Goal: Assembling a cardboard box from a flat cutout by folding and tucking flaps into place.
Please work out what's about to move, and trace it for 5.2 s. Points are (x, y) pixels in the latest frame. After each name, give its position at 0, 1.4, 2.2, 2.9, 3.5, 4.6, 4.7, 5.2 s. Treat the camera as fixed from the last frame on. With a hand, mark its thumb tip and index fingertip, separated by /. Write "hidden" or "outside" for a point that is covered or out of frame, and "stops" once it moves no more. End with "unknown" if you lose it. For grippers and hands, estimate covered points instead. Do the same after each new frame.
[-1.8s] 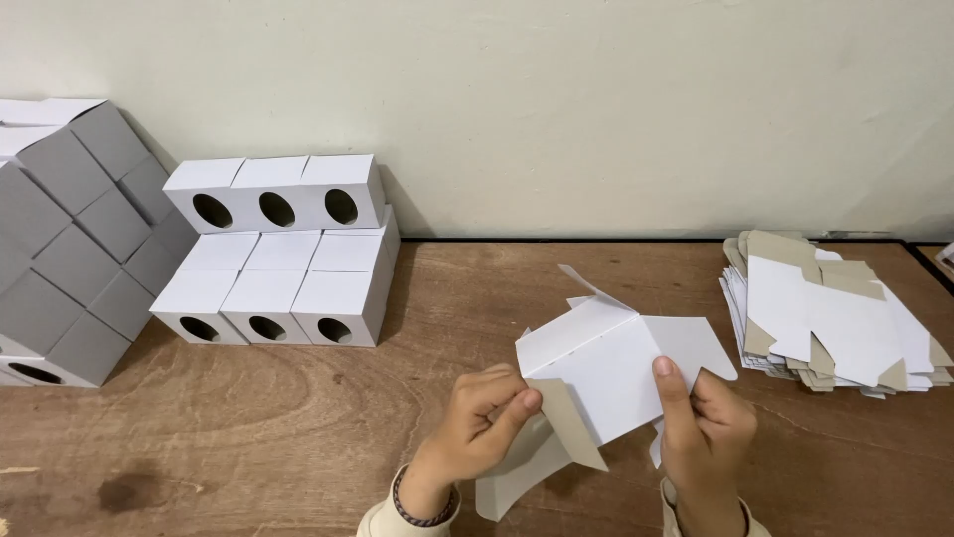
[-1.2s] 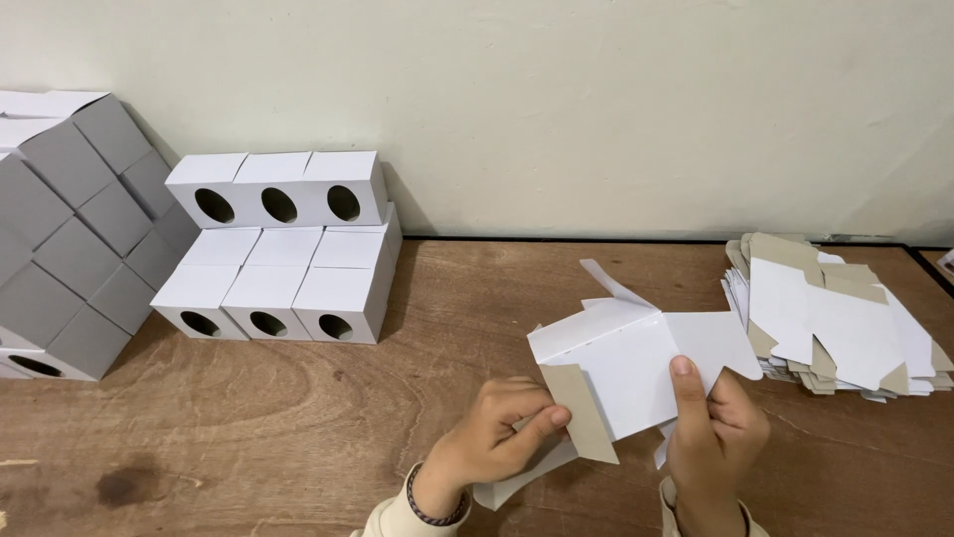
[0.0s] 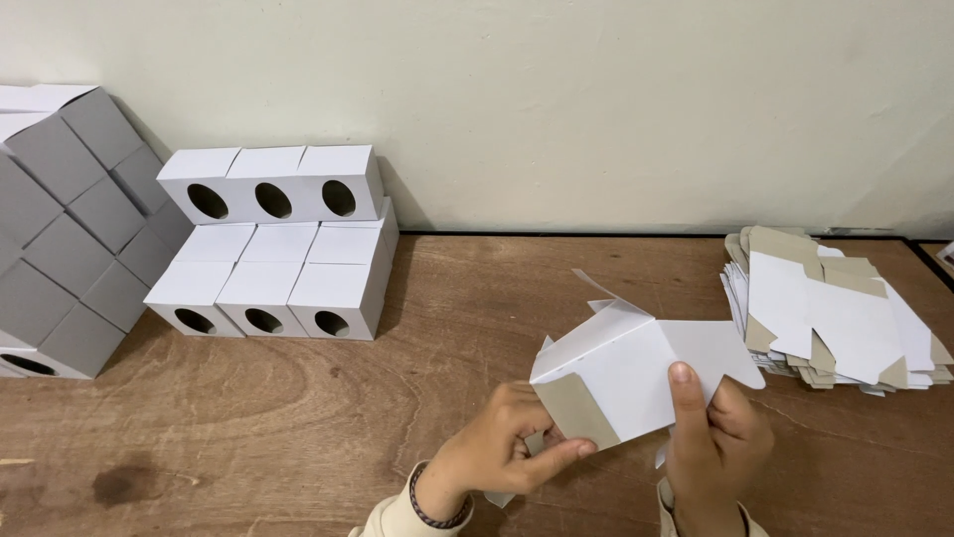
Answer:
white cardboard box cutout with oval window: (619, 380) (590, 387) (589, 387) (591, 383) (620, 349) (628, 368) (620, 367) (497, 332)
left hand: (591, 447)/(572, 455) (534, 405)/(519, 443) (514, 388)/(518, 438) (516, 383)/(525, 432) (508, 411)/(559, 357) (556, 400)/(557, 369) (558, 405)/(550, 379) (554, 382)/(546, 371)
right hand: (682, 369)/(695, 441) (649, 388)/(699, 455) (646, 386)/(698, 453) (651, 385)/(704, 451) (693, 329)/(688, 356) (665, 401)/(654, 340) (660, 403)/(646, 348) (585, 417)/(582, 388)

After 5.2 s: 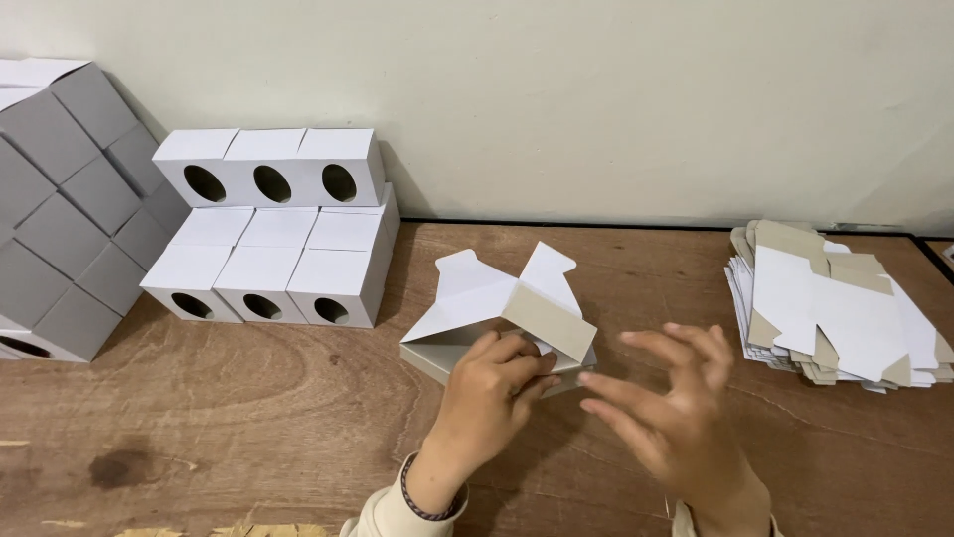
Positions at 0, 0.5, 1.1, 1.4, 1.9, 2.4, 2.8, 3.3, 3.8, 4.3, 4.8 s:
white cardboard box cutout with oval window: (499, 325) (491, 347) (506, 343) (526, 350) (534, 361) (545, 386) (549, 404) (554, 418) (557, 419) (560, 424) (569, 438)
left hand: (556, 377)/(549, 365) (525, 401)/(539, 406) (543, 385)/(529, 398) (540, 392)/(526, 415) (559, 405)/(525, 414) (556, 412)/(528, 410) (562, 428)/(536, 416) (564, 435)/(533, 430) (555, 430)/(521, 432) (538, 423)/(520, 431) (545, 411)/(538, 419)
right hand: (588, 413)/(586, 384) (560, 417)/(567, 403) (582, 406)/(594, 415) (578, 412)/(592, 414) (583, 423)/(596, 418) (586, 428)/(605, 436) (591, 429)/(600, 435) (586, 441)/(598, 447) (586, 436)/(596, 440) (596, 429)/(606, 434) (584, 433)/(591, 429)

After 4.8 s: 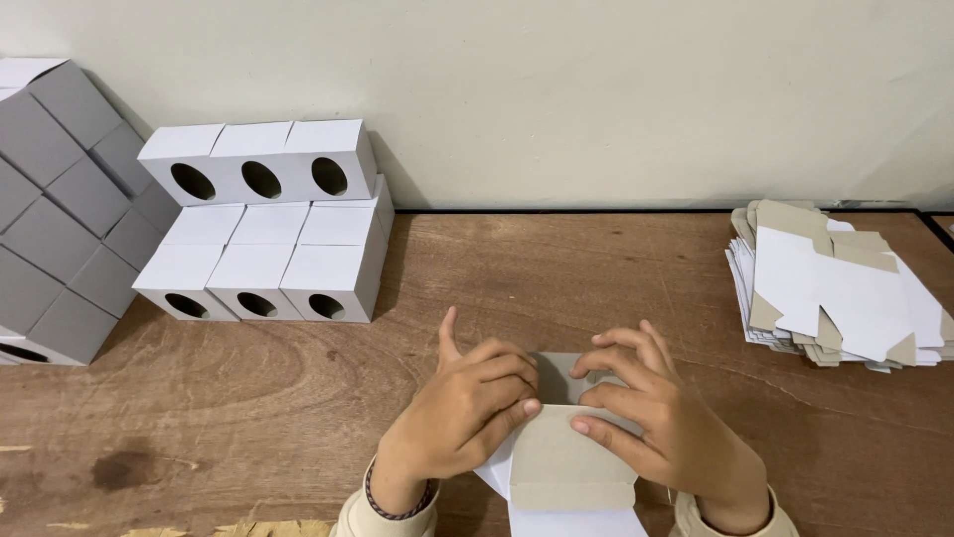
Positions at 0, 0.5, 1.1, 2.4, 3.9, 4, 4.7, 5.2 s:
white cardboard box cutout with oval window: (563, 433) (559, 437) (556, 427) (547, 416) (562, 417) (580, 411) (581, 392) (510, 333)
left hand: (537, 406)/(531, 413) (553, 420)/(543, 422) (542, 409)/(533, 407) (542, 427)/(519, 416) (527, 423)/(512, 427) (526, 446)/(532, 414) (505, 363)/(499, 318) (435, 319)/(423, 285)
right hand: (578, 427)/(586, 422) (567, 427)/(567, 426) (578, 423)/(586, 427) (589, 440)/(620, 437) (616, 436)/(640, 427) (653, 429)/(660, 421) (658, 300)/(633, 300) (721, 299)/(715, 286)

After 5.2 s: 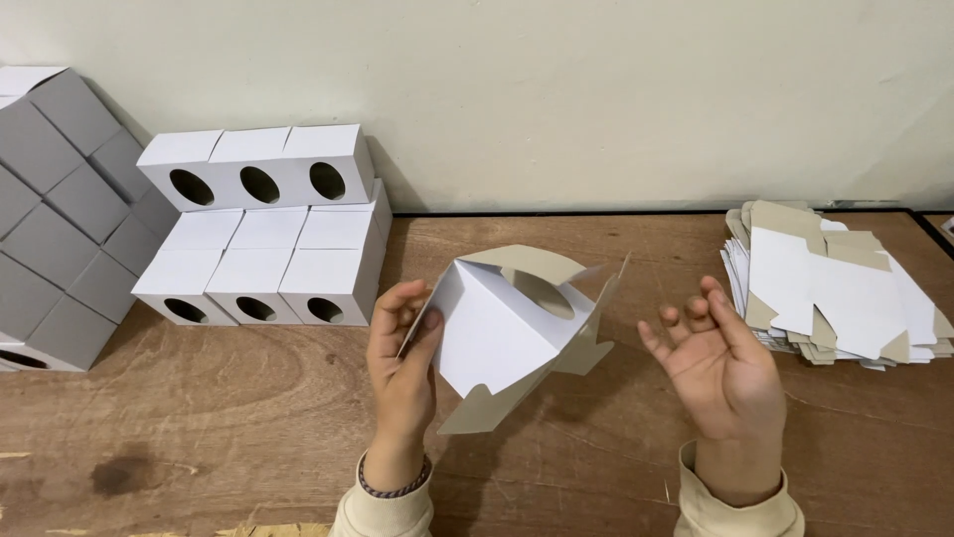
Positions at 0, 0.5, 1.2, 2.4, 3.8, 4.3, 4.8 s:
white cardboard box cutout with oval window: (507, 334) (500, 328) (503, 328) (559, 352) (547, 369) (549, 377) (557, 365)
left hand: (433, 320)/(421, 287) (410, 310)/(398, 283) (411, 311)/(399, 283) (496, 392)/(487, 306) (563, 381)/(570, 340) (556, 389)/(567, 351) (558, 390)/(560, 340)
right hand: (715, 299)/(709, 286) (736, 312)/(730, 328) (708, 315)/(701, 295) (658, 365)/(665, 336) (634, 380)/(623, 380) (618, 383)/(622, 341) (643, 365)/(653, 342)

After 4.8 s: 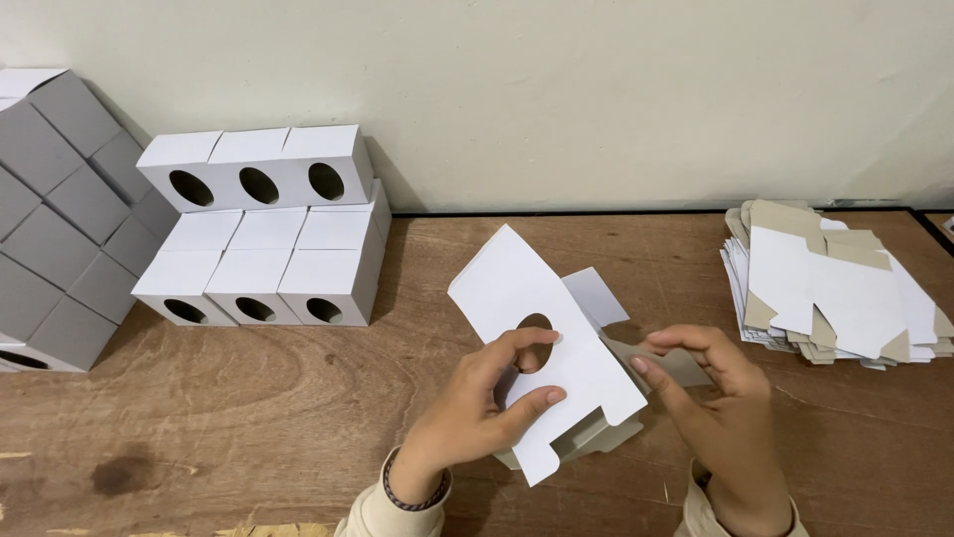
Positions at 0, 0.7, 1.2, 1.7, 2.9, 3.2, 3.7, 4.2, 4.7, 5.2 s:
white cardboard box cutout with oval window: (555, 367) (525, 362) (523, 363) (545, 402) (548, 396) (550, 399) (547, 412) (555, 424) (560, 424) (555, 409)
left hand: (555, 392)/(558, 341) (556, 413)/(567, 386) (549, 411)/(566, 393) (525, 392)/(556, 384) (525, 371)/(526, 388) (539, 384)/(536, 395) (514, 383)/(515, 409) (505, 391)/(518, 405) (501, 409)/(537, 403) (542, 392)/(513, 394)
right hand: (641, 367)/(650, 344) (587, 414)/(571, 378) (582, 405)/(580, 392) (581, 387)/(607, 412) (567, 391)/(568, 382) (572, 391)/(583, 408) (559, 399)/(559, 398) (571, 398)/(570, 381) (584, 398)/(604, 407) (599, 388)/(614, 394)

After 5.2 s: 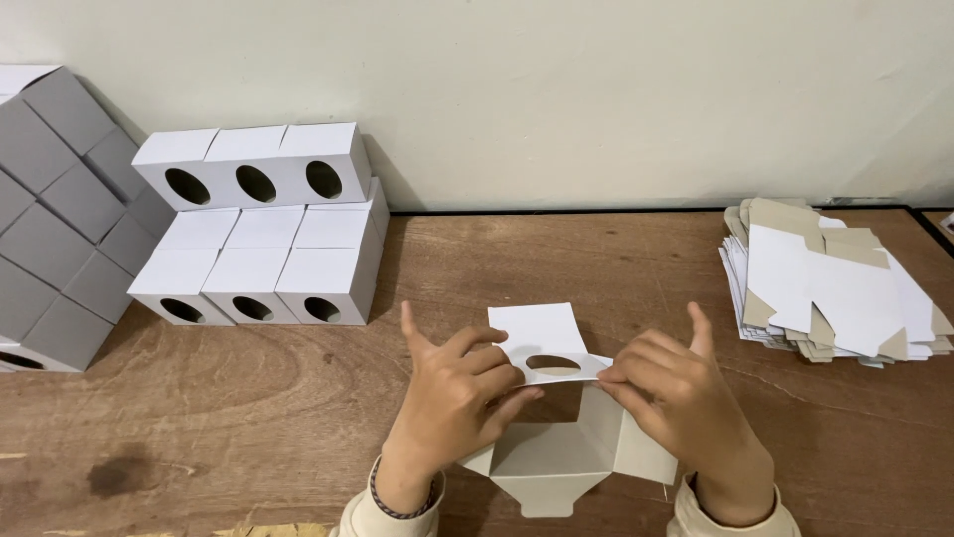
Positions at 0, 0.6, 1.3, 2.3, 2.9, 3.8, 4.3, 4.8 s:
white cardboard box cutout with oval window: (555, 406) (553, 400) (565, 389) (564, 382) (573, 388) (563, 375) (547, 375) (530, 364)
left hand: (542, 389)/(512, 392) (512, 354)/(502, 380) (538, 397)/(545, 361) (536, 337)/(517, 311) (547, 352)/(541, 305) (542, 357)/(528, 297) (532, 358)/(527, 301) (530, 358)/(522, 302)
right hand: (599, 385)/(613, 391) (599, 374)/(615, 382) (611, 368)/(603, 373) (608, 343)/(620, 310) (621, 343)/(627, 325) (629, 363)/(595, 367) (633, 368)/(591, 368) (587, 421)/(564, 388)

